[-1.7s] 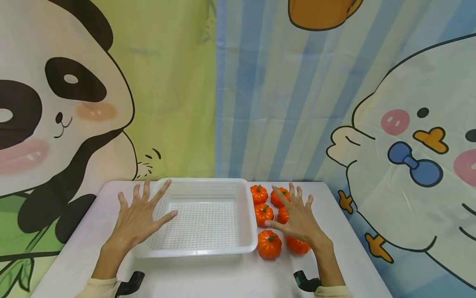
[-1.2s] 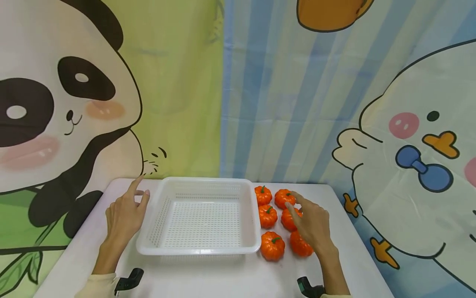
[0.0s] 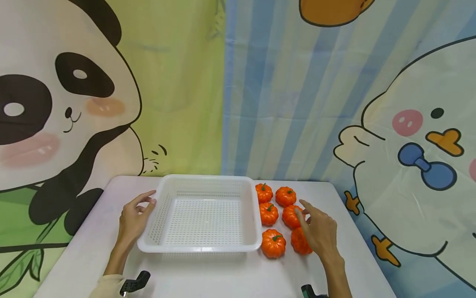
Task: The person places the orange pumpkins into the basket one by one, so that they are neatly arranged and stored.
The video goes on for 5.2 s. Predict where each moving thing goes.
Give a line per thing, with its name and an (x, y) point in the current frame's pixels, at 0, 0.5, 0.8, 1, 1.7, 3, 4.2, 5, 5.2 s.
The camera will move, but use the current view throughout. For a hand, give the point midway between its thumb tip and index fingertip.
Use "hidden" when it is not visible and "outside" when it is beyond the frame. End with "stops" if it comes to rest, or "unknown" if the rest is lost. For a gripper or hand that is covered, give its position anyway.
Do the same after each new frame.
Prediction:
small orange pumpkin: (273, 244) (273, 244) (273, 244) (273, 244) (273, 244) (274, 241) (280, 236) (285, 233) (286, 232)
right hand: (296, 208) (286, 218) (275, 228) (272, 233) (269, 240) (269, 241) (276, 234) (279, 231) (281, 230)

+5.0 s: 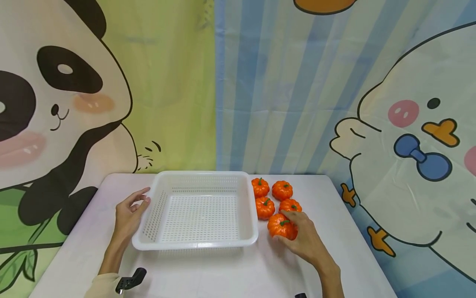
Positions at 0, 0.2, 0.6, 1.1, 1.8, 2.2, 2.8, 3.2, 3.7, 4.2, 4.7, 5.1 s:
small orange pumpkin: (281, 228) (283, 227) (283, 225) (283, 224) (282, 221) (279, 218) (274, 214) (266, 211) (257, 209) (247, 208) (241, 209) (237, 208)
right hand: (276, 225) (277, 225) (279, 223) (279, 222) (278, 219) (274, 216) (269, 212) (262, 210) (253, 209) (242, 209) (236, 209) (232, 209)

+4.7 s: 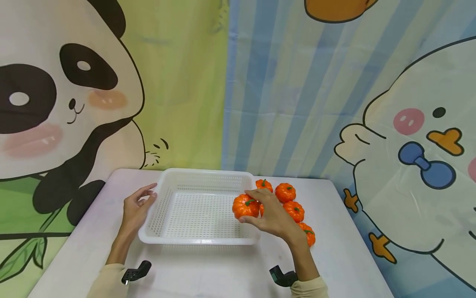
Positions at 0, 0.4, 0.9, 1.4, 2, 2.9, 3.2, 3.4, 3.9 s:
small orange pumpkin: (245, 207) (242, 207) (236, 207) (232, 207) (227, 206) (217, 202) (213, 201) (209, 202) (202, 203)
right hand: (240, 208) (237, 207) (232, 208) (227, 208) (222, 206) (211, 202) (207, 202) (203, 202) (195, 204)

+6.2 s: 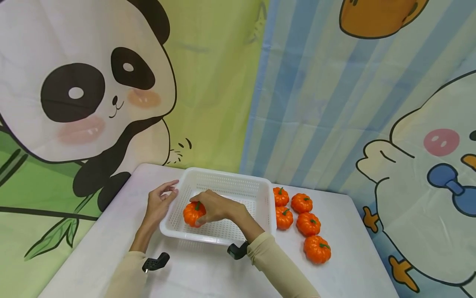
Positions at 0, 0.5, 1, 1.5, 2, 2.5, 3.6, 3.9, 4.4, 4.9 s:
small orange pumpkin: (195, 214) (192, 219) (191, 221) stops
right hand: (191, 214) (188, 219) (187, 222) (185, 224) (185, 224) (189, 219) (227, 204) (242, 201) (266, 200) (285, 205)

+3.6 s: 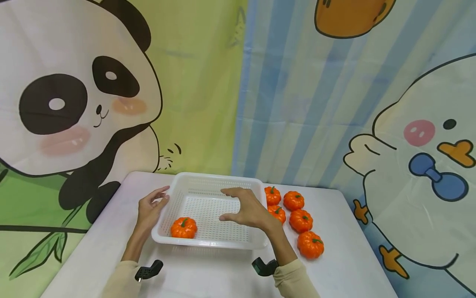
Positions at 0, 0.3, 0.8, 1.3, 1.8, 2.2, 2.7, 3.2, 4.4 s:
right hand: (218, 206) (233, 202) (257, 200) (275, 203) (289, 212) (297, 219) (304, 230) (306, 235) (305, 238)

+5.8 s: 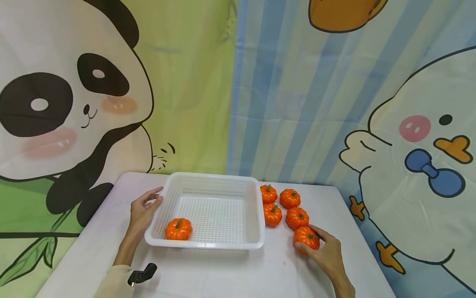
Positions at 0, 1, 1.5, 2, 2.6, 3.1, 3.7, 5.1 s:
small orange pumpkin: (306, 240) (306, 238) (304, 235) (301, 233) (299, 232) (296, 229) (292, 224) (284, 218)
right hand: (302, 234) (302, 232) (300, 231) (298, 229) (296, 228) (291, 225) (286, 221) (280, 215)

